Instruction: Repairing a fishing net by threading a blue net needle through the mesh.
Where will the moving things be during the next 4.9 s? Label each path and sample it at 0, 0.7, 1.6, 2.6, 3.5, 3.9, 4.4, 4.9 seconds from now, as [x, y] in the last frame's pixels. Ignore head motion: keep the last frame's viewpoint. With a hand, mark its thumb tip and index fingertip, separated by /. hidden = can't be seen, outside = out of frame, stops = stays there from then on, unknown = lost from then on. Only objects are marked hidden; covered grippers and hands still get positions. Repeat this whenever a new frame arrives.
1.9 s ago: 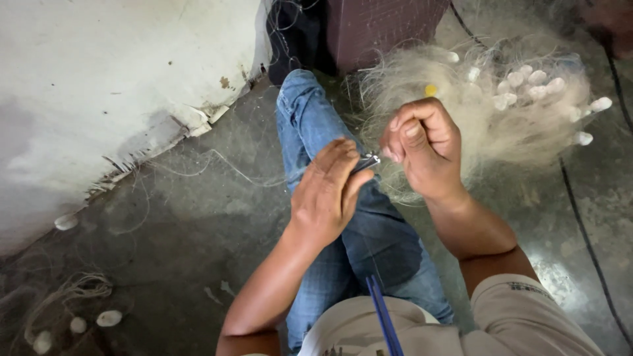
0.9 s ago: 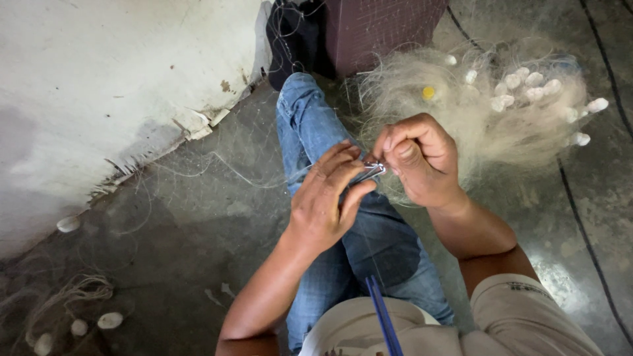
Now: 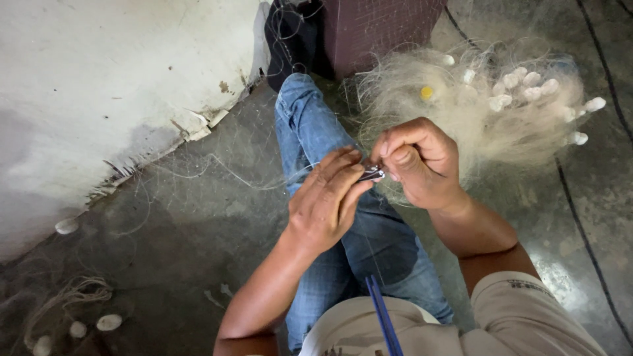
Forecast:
metal nail clipper: [370, 175] [366, 175] [333, 206] hidden [353, 269] stops
blue net needle: [384, 316] [384, 316] [384, 316] hidden [341, 189] [330, 209] [342, 333] [320, 264]
translucent fishing net: [382, 162] [378, 165] [380, 167] [386, 172] [417, 173] [403, 151] [324, 168] [310, 203]
left hand: [374, 178]/[364, 165] [366, 176]/[362, 168] [345, 224]/[331, 207] outside/[407, 352] [327, 192]/[329, 186] [309, 214]/[317, 210] [321, 327]/[334, 313] [296, 272]/[312, 255]
right hand: [395, 150]/[383, 151] [388, 152]/[374, 153] [423, 130]/[402, 137] [422, 160]/[409, 164] [452, 160]/[441, 164] [438, 188]/[453, 165] [277, 153]/[276, 147] [292, 212]/[288, 199]

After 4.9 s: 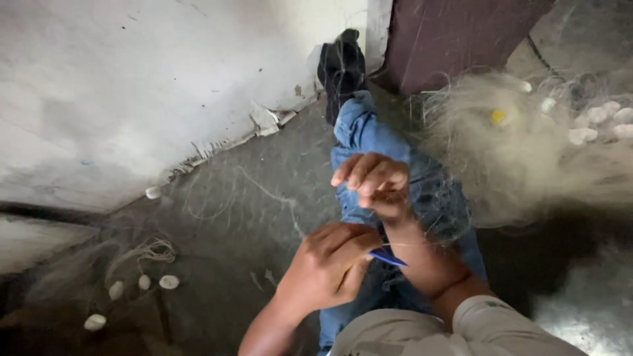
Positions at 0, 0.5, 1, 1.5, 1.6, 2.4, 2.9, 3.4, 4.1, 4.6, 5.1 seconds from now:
blue net needle: [382, 257] [391, 254] [385, 253] [401, 294] [374, 308] [358, 267] [363, 196] [370, 186] [488, 201] [540, 128] [167, 162]
translucent fishing net: [381, 198] [380, 179] [389, 162] [395, 173] [394, 177] [382, 174] [375, 179] [370, 186] [414, 187] [504, 194] [375, 186]
left hand: [366, 253]/[380, 244] [384, 247]/[395, 238] [381, 240]/[395, 229] [392, 274]/[404, 263] [378, 290]/[386, 275] [356, 245]/[358, 225] [346, 209]/[346, 196] [356, 200]/[357, 187] [489, 207]/[478, 178] [566, 139]/[561, 119] [282, 248]/[261, 217]
right hand: [365, 203]/[364, 189] [411, 179]/[422, 174] [437, 174]/[405, 148] [450, 192]/[414, 156] [452, 198]/[408, 162] [479, 165]/[400, 139] [462, 190]/[389, 149] [450, 223]/[390, 169] [491, 214]/[454, 197] [461, 156]/[467, 152] [393, 180]/[383, 175]

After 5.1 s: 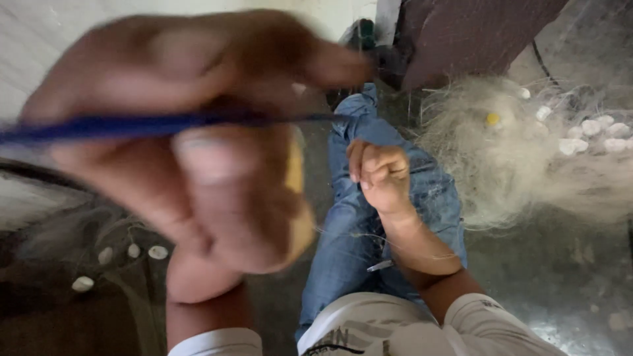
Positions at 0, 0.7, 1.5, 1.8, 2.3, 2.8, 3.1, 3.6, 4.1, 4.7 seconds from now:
blue net needle: [139, 127] [371, 174] [379, 167] [385, 182] [380, 216] [232, 255] [357, 225] [402, 165] [379, 102] [389, 112]
translucent fishing net: [361, 178] [371, 188] [372, 190] [374, 193] [379, 178] [370, 175] [370, 177] [385, 211] [408, 155] [414, 152]
left hand: [230, 211]/[217, 183] [355, 172]/[359, 173] [370, 166]/[364, 168] [374, 185]/[371, 179] [396, 213]/[397, 178] [266, 229]/[285, 205] [346, 223]/[344, 221] [416, 171]/[434, 181] [417, 117]/[426, 133] [428, 125]/[439, 142]
right hand: [377, 173]/[368, 167] [414, 187]/[397, 190] [411, 196]/[392, 198] [413, 189]/[395, 193] [372, 188]/[380, 187] [468, 160]/[389, 156] [470, 164]/[399, 153] [475, 171]/[418, 171] [478, 180]/[441, 155] [477, 181]/[442, 136]

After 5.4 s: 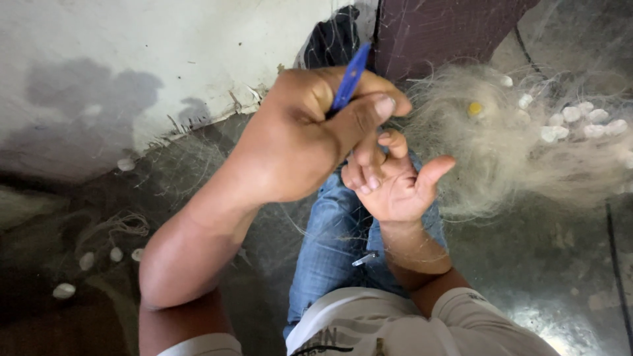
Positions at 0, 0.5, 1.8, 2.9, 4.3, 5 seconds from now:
blue net needle: [348, 83] [316, 70] [357, 171] [286, 243] [344, 173] [375, 182]
translucent fishing net: [386, 143] [370, 140] [364, 180] [334, 191] [350, 184] [357, 168]
left hand: [387, 101]/[404, 114] [365, 90]/[385, 100] [356, 173]/[359, 166] [287, 252]/[289, 246] [333, 181]/[338, 170] [366, 191]/[367, 184]
right hand: [451, 161]/[382, 141] [427, 168]/[380, 143] [417, 187]/[402, 167] [371, 203]/[341, 185] [418, 166]/[377, 149] [417, 157]/[366, 169]

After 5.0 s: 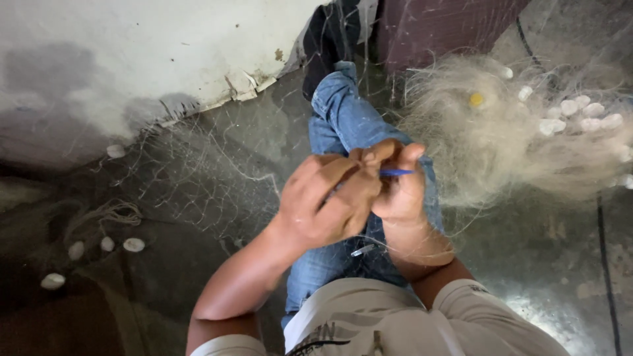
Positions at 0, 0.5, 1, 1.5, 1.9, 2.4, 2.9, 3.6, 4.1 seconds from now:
blue net needle: [382, 173] [304, 225] [217, 284] [347, 133] [348, 212] [349, 316] [380, 172] [477, 302] [472, 304]
translucent fishing net: [361, 158] [354, 160] [341, 158] [349, 161] [339, 160] [340, 164] [357, 151] [340, 167] [341, 167]
left hand: [372, 182]/[373, 175] [344, 230]/[290, 252] [224, 251]/[221, 253] [331, 131]/[331, 125] [419, 244]/[434, 240] [346, 284]/[350, 281] [358, 173]/[358, 168] [465, 273]/[462, 283] [463, 281]/[463, 285]
right hand: [422, 149]/[369, 160] [377, 158]/[358, 147] [364, 158]/[342, 145] [358, 164]/[343, 150] [349, 163]/[347, 144] [430, 166]/[360, 168] [448, 177]/[370, 171] [392, 159]/[378, 160] [389, 153]/[387, 134]

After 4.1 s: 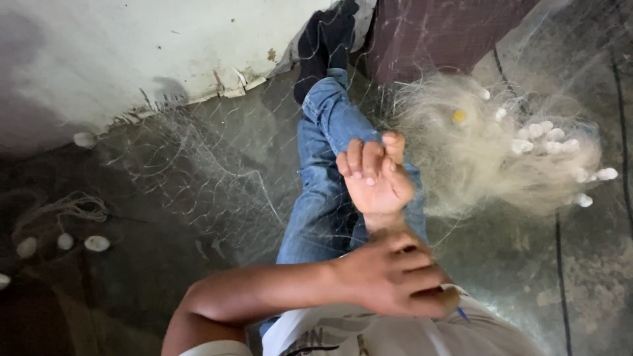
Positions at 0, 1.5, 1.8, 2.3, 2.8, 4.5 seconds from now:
blue net needle: [460, 312] [299, 144] [329, 160] [132, 331] [251, 317] hidden
translucent fishing net: [338, 173] [339, 165] [335, 169] [343, 161] [341, 163] [348, 152]
left hand: [452, 290]/[451, 294] [288, 151]/[305, 138] [310, 161]/[326, 148] [250, 330]/[193, 287] [246, 317]/[289, 313] [315, 235]/[329, 232]
right hand: [386, 163]/[387, 144] [371, 140]/[355, 143] [372, 160]/[355, 169] [354, 162]/[346, 150] [341, 148]/[344, 149] [405, 133]/[367, 113]

